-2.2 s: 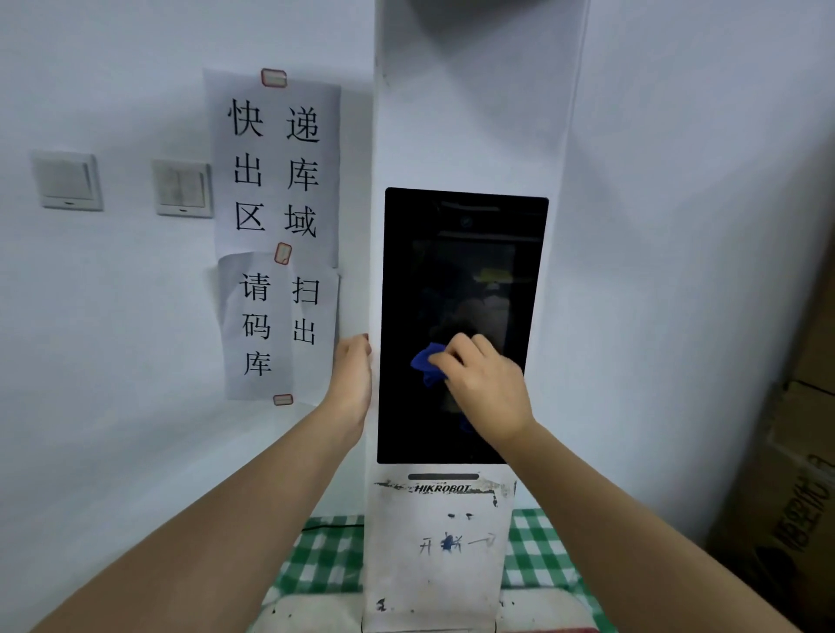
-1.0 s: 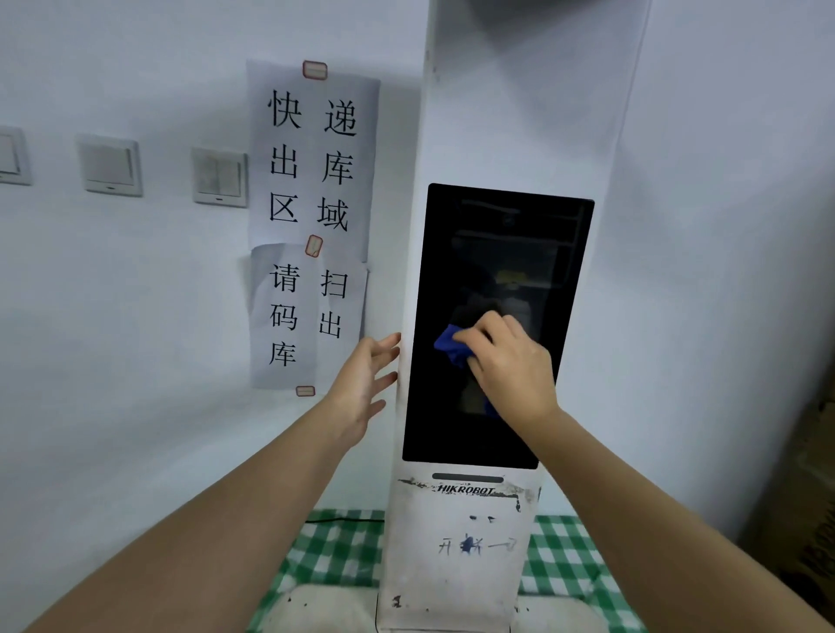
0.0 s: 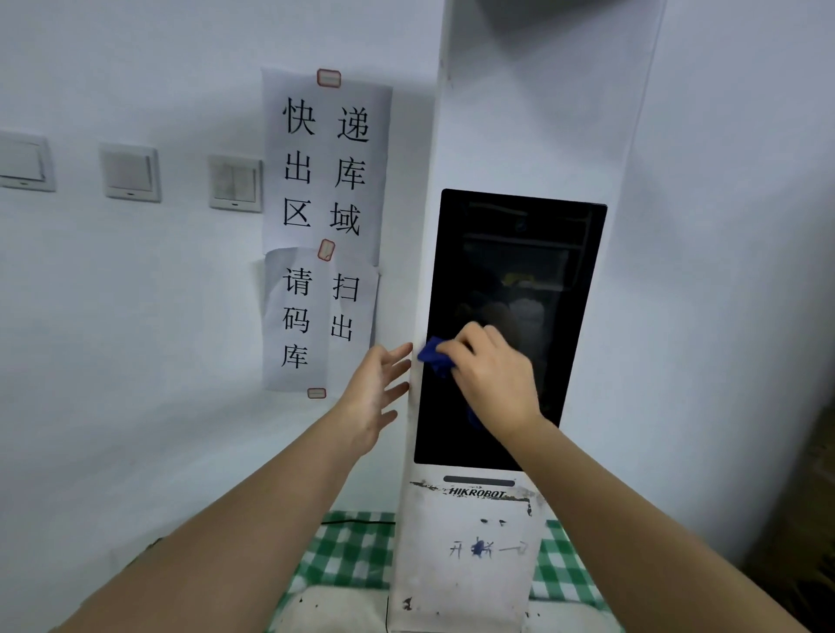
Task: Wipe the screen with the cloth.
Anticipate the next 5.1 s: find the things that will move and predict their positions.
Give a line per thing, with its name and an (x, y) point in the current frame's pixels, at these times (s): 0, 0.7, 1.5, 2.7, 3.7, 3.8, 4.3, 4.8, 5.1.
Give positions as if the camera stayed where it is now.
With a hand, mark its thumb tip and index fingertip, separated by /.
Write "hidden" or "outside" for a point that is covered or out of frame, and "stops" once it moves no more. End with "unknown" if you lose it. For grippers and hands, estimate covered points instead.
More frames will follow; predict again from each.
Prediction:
blue cloth: (436, 356) (430, 350) (438, 385) (454, 384) (477, 385) (481, 403) (487, 407) (496, 405) (516, 372)
left hand: (387, 359)/(416, 344) (388, 359)/(415, 343) (387, 375)/(415, 361) (393, 378)/(416, 364) (393, 375)/(416, 366) (393, 375)/(416, 366) (406, 368)/(431, 379) (417, 361)/(441, 376) (412, 368)/(432, 381)
right hand: (463, 365)/(453, 346) (455, 371)/(446, 350) (471, 394)/(454, 377) (481, 399)/(469, 384) (505, 400)/(495, 387) (517, 410)/(501, 402) (521, 422)/(508, 411) (533, 420)/(519, 408) (544, 393)/(536, 378)

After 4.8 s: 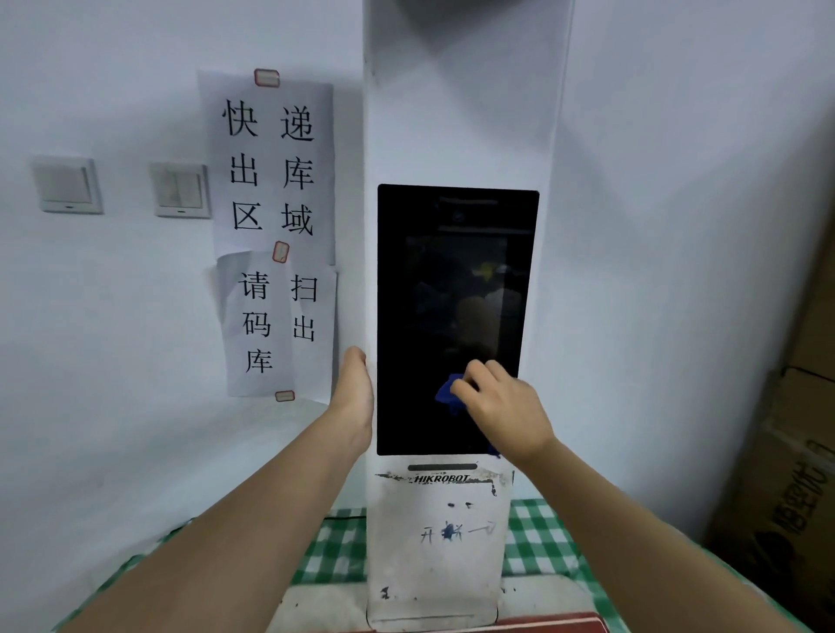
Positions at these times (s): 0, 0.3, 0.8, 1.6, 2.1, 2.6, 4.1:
blue cloth: (451, 393) (468, 359) (477, 371) (507, 380) (514, 384) (495, 378) (401, 380)
left hand: (367, 356)/(389, 368) (363, 363)/(381, 374) (364, 364)/(380, 373) (366, 363)/(392, 372) (366, 364)/(394, 372) (359, 367)/(389, 365) (346, 384)/(371, 374)
right hand: (488, 404)/(472, 394) (496, 377)/(486, 363) (506, 392)/(496, 377) (536, 395)/(525, 382) (540, 397)/(528, 385) (520, 396)/(511, 380) (422, 395)/(414, 377)

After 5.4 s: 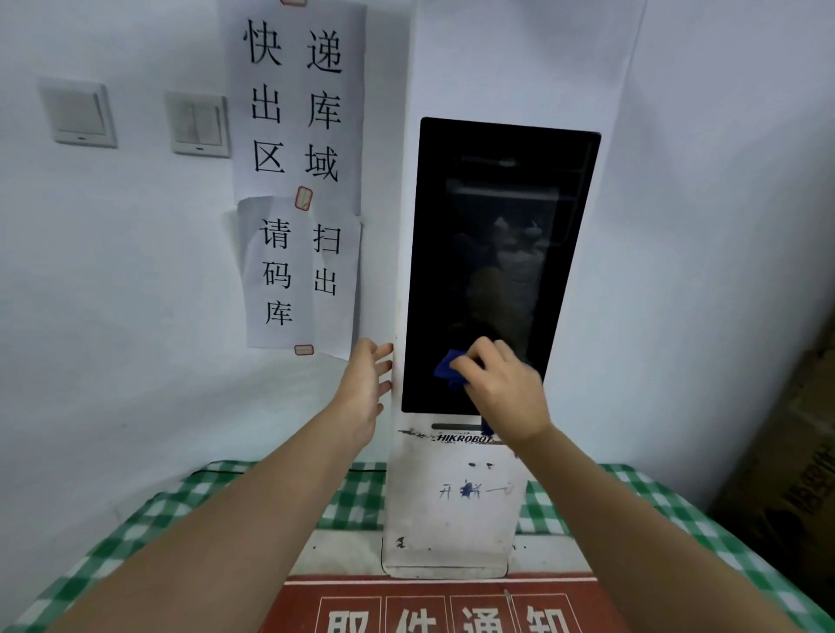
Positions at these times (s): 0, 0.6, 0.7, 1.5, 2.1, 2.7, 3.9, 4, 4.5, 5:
blue cloth: (451, 367) (478, 355) (467, 347) (501, 375) (522, 366) (539, 343) (507, 389) (518, 403) (514, 415) (500, 416)
left hand: (373, 350)/(397, 344) (377, 349)/(402, 343) (379, 348)/(401, 342) (399, 337)/(428, 352) (401, 338)/(429, 348) (402, 340)/(429, 348) (399, 338)/(428, 340) stops
right hand: (479, 380)/(468, 369) (503, 366)/(495, 357) (488, 362)/(480, 350) (537, 389)/(521, 378) (556, 374)/(541, 369) (566, 367)/(553, 345) (539, 419)/(522, 398) (551, 428)/(536, 410) (553, 443)/(535, 424) (534, 441)/(520, 424)

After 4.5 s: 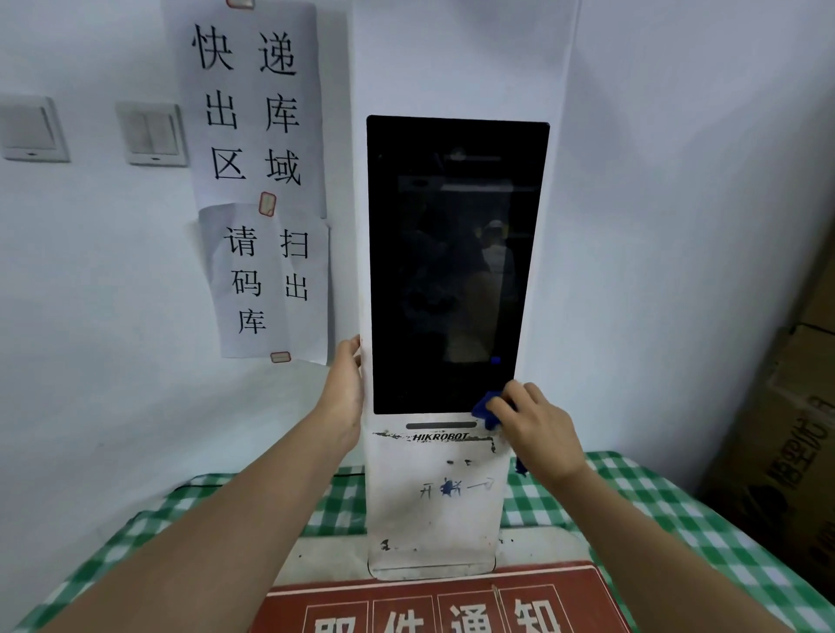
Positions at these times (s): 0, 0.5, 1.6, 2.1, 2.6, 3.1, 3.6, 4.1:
blue cloth: (487, 410) (472, 412) (490, 391) (478, 379) (469, 353) (454, 380) (438, 424) (426, 396)
left hand: (355, 341)/(386, 338) (357, 342)/(389, 337) (357, 341)/(385, 339) (361, 342)/(387, 346) (365, 351)/(389, 358) (360, 358)/(387, 361) stops
right hand: (527, 435)/(507, 418) (507, 435)/(491, 419) (519, 420)/(504, 399) (502, 404)/(489, 385) (493, 373)/(481, 358) (481, 395)/(469, 385) (468, 437)/(447, 420) (467, 417)/(437, 388)

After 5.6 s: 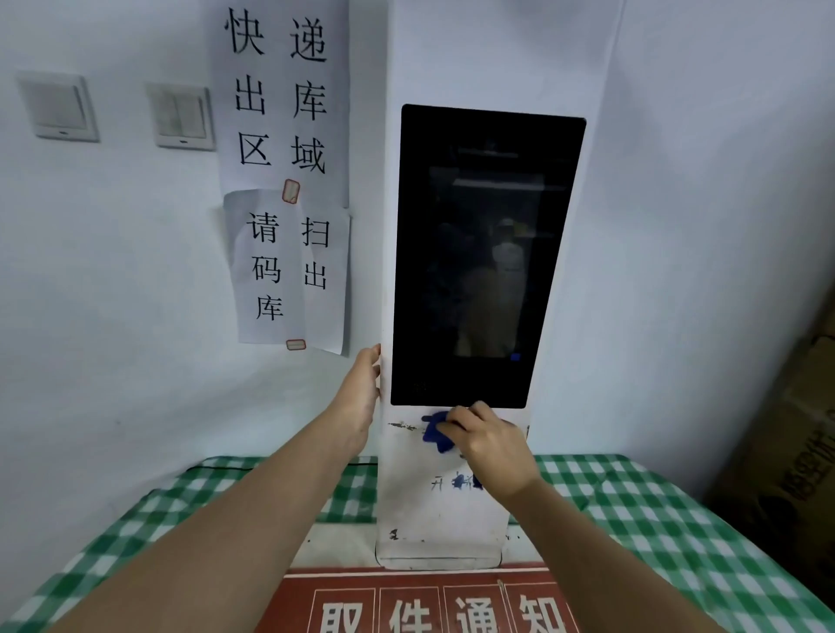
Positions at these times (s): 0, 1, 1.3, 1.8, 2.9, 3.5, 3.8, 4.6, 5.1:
blue cloth: (438, 431) (418, 354) (414, 410) (402, 360) (390, 370) (391, 374) (394, 387) (440, 423) (472, 423)
left hand: (378, 347)/(400, 340) (375, 348)/(402, 345) (371, 350)/(390, 341) (381, 330)/(399, 349) (367, 335)/(390, 335) (362, 338)/(387, 336) (363, 339)/(385, 336) (379, 349)/(408, 360) (393, 348)/(409, 360)
right hand: (470, 470)/(444, 431) (456, 385)/(430, 348) (452, 435)/(427, 409) (441, 387)/(415, 357) (426, 404)/(404, 364) (428, 409)/(403, 367) (433, 419)/(406, 384) (474, 450)/(446, 421) (514, 461)/(479, 425)

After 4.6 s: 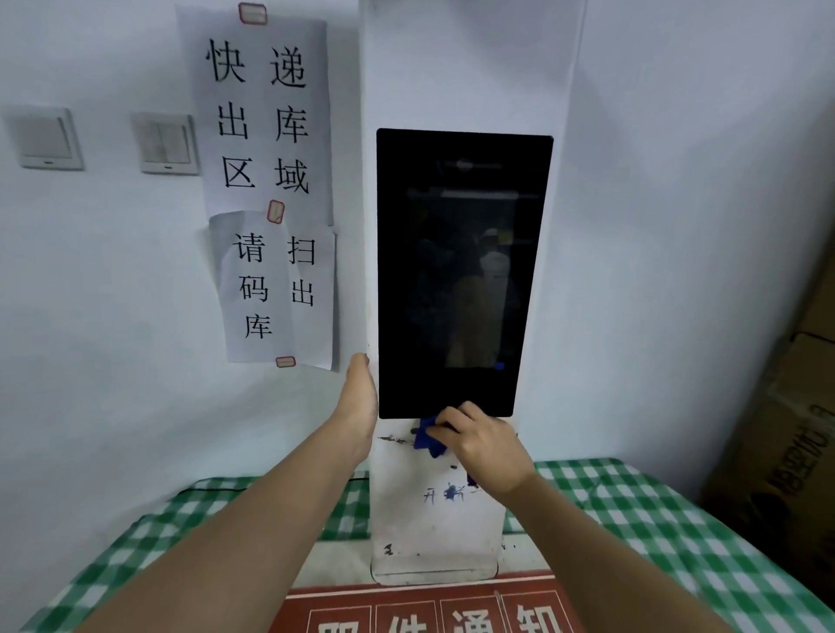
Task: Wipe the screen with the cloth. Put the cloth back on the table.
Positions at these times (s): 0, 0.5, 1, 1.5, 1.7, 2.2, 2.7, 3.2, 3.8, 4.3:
blue cloth: (429, 436) (460, 434) (488, 395) (498, 375) (493, 386) (495, 449) (495, 415) (525, 396) (649, 470) (736, 499)
left hand: (364, 365)/(393, 375) (378, 363)/(395, 374) (375, 362)/(396, 375) (379, 366)/(395, 367) (379, 368)/(394, 371) (420, 427)/(420, 433) (505, 421)/(501, 401) (528, 409)/(503, 369) (610, 441)/(626, 448) (718, 491)/(705, 479)
right hand: (463, 461)/(434, 434) (504, 470)/(467, 436) (534, 433)/(502, 394) (533, 419)/(512, 382) (531, 434)/(507, 390) (495, 431)/(493, 423) (485, 374)/(485, 379) (527, 379)/(515, 395) (688, 451)/(673, 450) (766, 477)/(746, 473)

